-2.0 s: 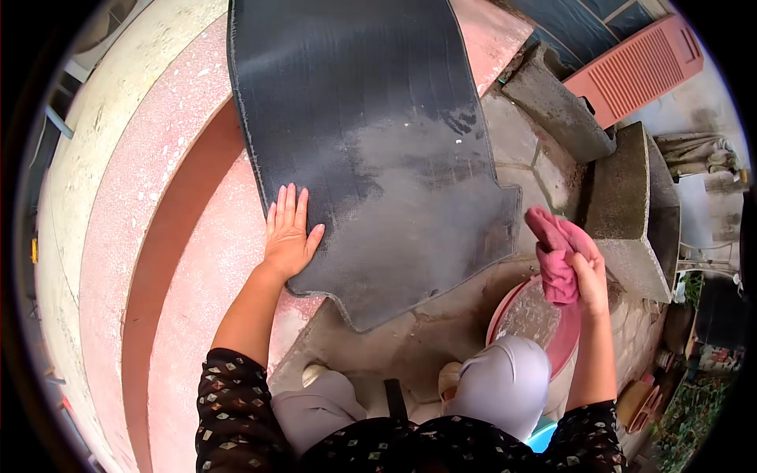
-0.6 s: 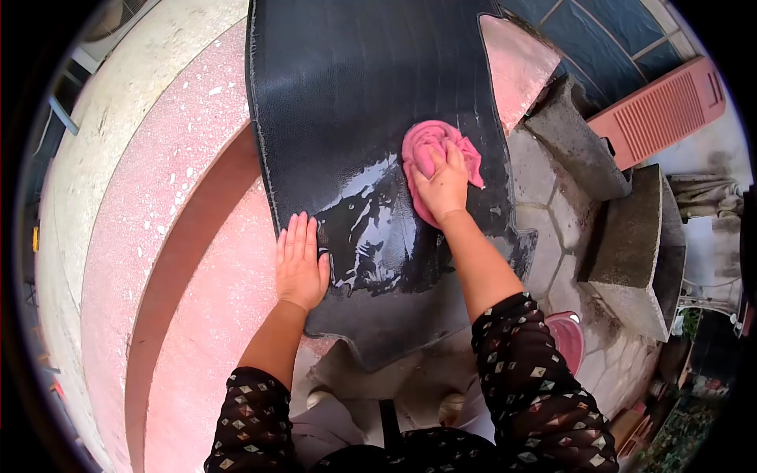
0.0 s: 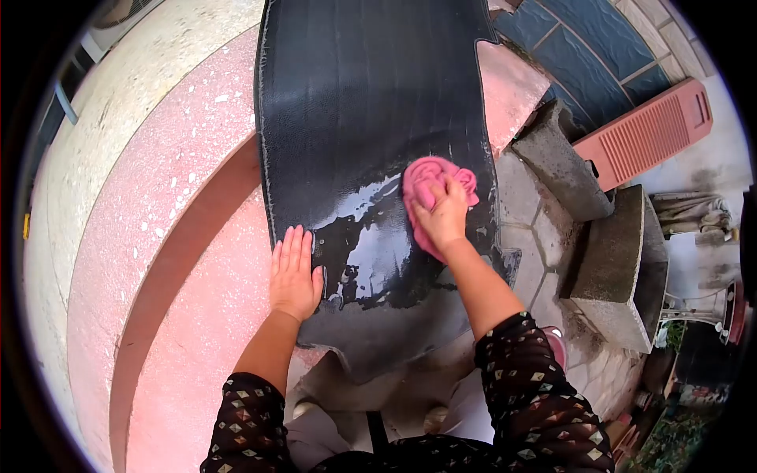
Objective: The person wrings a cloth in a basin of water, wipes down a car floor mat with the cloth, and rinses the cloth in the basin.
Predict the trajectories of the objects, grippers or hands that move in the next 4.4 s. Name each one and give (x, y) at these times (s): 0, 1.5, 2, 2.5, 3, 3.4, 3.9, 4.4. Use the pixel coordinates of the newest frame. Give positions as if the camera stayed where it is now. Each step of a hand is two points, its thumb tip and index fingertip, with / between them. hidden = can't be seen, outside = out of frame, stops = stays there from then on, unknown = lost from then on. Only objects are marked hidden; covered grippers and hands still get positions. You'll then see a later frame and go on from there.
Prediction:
pink cloth: (435, 196) (397, 221) (363, 238) (375, 223) (374, 214) (466, 200) (456, 212) (450, 227)
right hand: (416, 204)/(427, 182) (386, 230)/(387, 212) (354, 256)/(347, 240) (365, 243)/(360, 222) (359, 233)/(357, 211) (461, 190)/(468, 178) (455, 194)/(472, 189) (457, 208)/(465, 207)

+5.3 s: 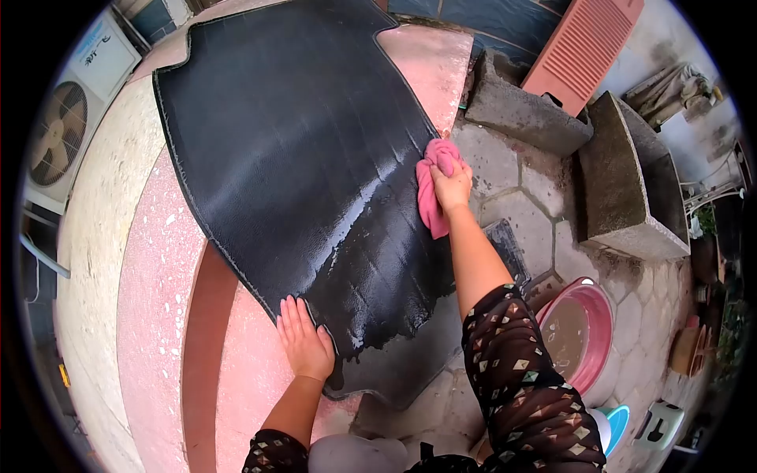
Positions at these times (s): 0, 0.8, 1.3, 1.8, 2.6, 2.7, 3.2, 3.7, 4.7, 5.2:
pink cloth: (436, 183) (370, 258) (323, 297) (325, 352) (368, 357) (388, 332) (374, 346) (319, 347) (330, 348) (308, 327)
black car floor mat: (313, 180) (313, 180) (313, 180) (313, 180) (313, 180) (313, 180) (333, 187) (337, 194) stops
left hand: (321, 329)/(296, 300) (302, 325)/(293, 300) (259, 312)/(276, 294) (251, 310)/(275, 291) (302, 318)/(280, 292) (303, 322)/(279, 298) (246, 279)/(253, 275) (250, 278)/(255, 277) (254, 277)/(257, 275) (256, 277)/(260, 277)
right hand: (429, 165)/(443, 156) (350, 270)/(346, 254) (306, 306)/(297, 292) (323, 366)/(311, 366) (383, 366)/(365, 366) (384, 340)/(367, 333) (369, 349)/(356, 338) (317, 367)/(309, 366) (342, 373)/(333, 377) (308, 339)/(301, 344)

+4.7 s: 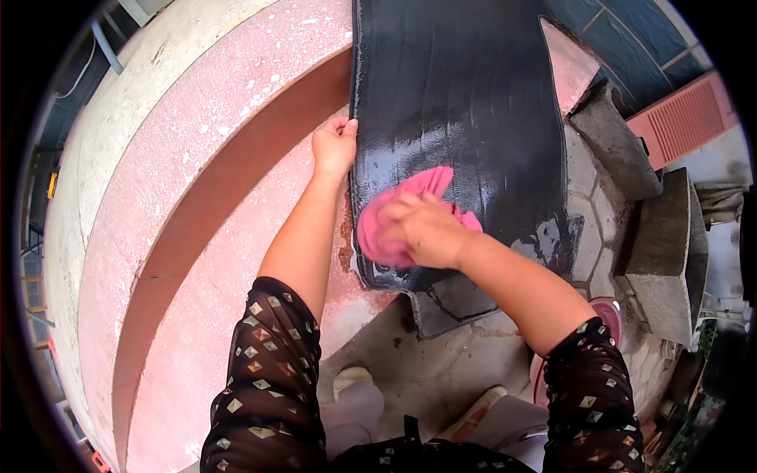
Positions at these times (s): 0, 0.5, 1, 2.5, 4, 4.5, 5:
pink cloth: (408, 216) (392, 186) (439, 200) (428, 227) (390, 242) (378, 249) (378, 254)
black car floor mat: (455, 109) (457, 110) (457, 106) (355, 104) (347, 107) (353, 110) (353, 110)
left hand: (353, 120)/(354, 121) (356, 121)/(358, 125) (366, 116)/(366, 121) (203, 90)/(212, 89) (214, 108)/(181, 90) (340, 187)/(352, 183) (338, 196)/(355, 182)
right hand: (403, 252)/(391, 252) (384, 199)/(371, 202) (437, 203)/(419, 189) (404, 229)/(395, 213) (395, 274)/(357, 260) (363, 287)/(350, 282) (364, 295)/(353, 295)

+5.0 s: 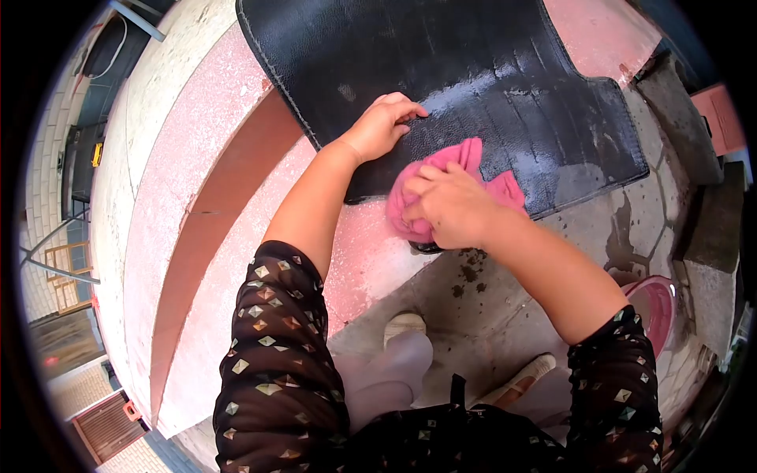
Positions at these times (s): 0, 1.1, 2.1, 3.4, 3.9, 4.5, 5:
pink cloth: (447, 187) (454, 198) (516, 136) (463, 149) (548, 134) (525, 113) (480, 103)
black car floor mat: (412, 53) (412, 53) (412, 53) (412, 53) (421, 60) (415, 66) (343, 82)
left hand: (405, 128)/(424, 115) (404, 130)/(425, 117) (393, 83)/(415, 91) (400, 89)/(414, 92) (298, 97)/(298, 121) (306, 103)/(308, 109) (209, 145)/(220, 153)
right hand: (429, 229)/(417, 229) (446, 231)/(431, 234) (506, 121)/(492, 106) (462, 185)/(439, 161) (535, 129)/(539, 97) (514, 102)/(503, 76) (470, 93)/(466, 62)

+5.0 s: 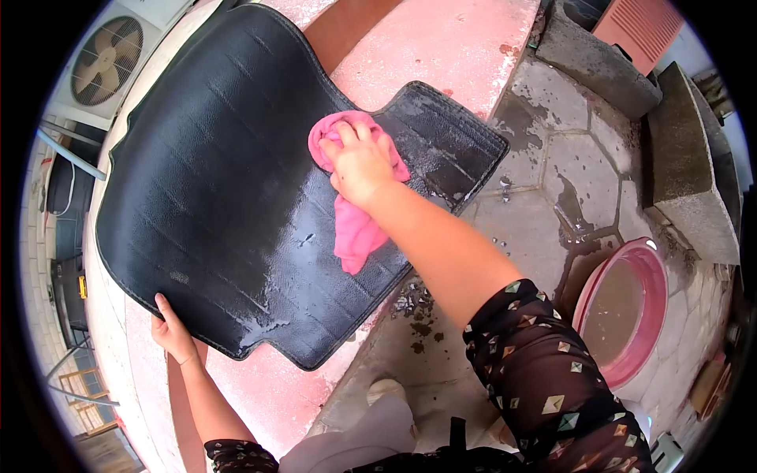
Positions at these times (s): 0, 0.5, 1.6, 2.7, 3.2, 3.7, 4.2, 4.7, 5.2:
pink cloth: (352, 177) (355, 177) (419, 136) (428, 199) (405, 192) (415, 202) (441, 108) (416, 197) (441, 155)
left hand: (158, 296)/(170, 296) (293, 240)/(274, 212) (353, 186)/(330, 158) (352, 181)/(330, 155) (346, 184)/(329, 159) (347, 184)/(329, 159) (345, 184)/(329, 158) (348, 183)/(330, 158) (353, 184)/(332, 159)
right hand: (340, 172)/(325, 144) (336, 199)/(323, 148) (415, 132)/(402, 118) (437, 223)/(418, 213) (407, 201)/(386, 190) (421, 208)/(406, 200) (447, 102)/(434, 78) (426, 238)/(409, 195) (457, 174)/(442, 147)

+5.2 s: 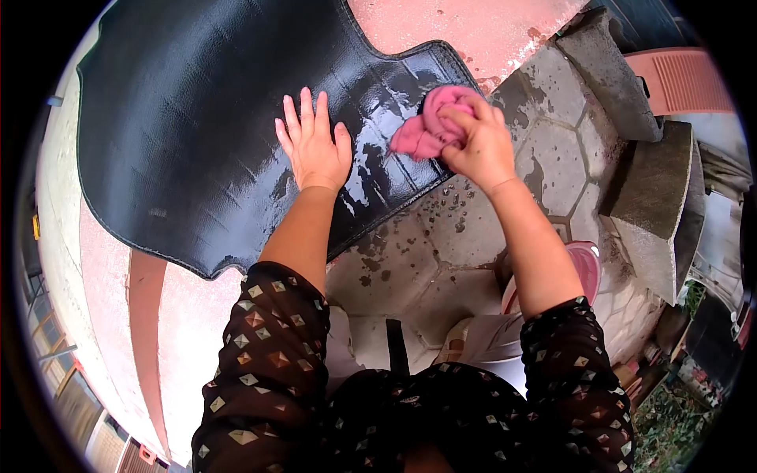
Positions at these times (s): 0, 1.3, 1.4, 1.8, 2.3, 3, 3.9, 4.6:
pink cloth: (439, 122) (318, 204) (325, 193) (299, 223) (488, 157) (393, 118) (603, 286) (537, 298)
left hand: (339, 125)/(322, 94) (360, 122)/(322, 96) (362, 124)/(322, 97) (364, 129)/(322, 96) (367, 129)/(323, 90) (349, 113)/(321, 91) (355, 128)/(323, 90) (401, 115)/(393, 82)
right hand: (448, 144)/(443, 115) (303, 232)/(288, 201) (277, 219)/(268, 189) (285, 274)/(278, 259) (497, 178)/(483, 163) (369, 155)/(358, 117) (608, 286)/(618, 262) (557, 291)/(558, 283)

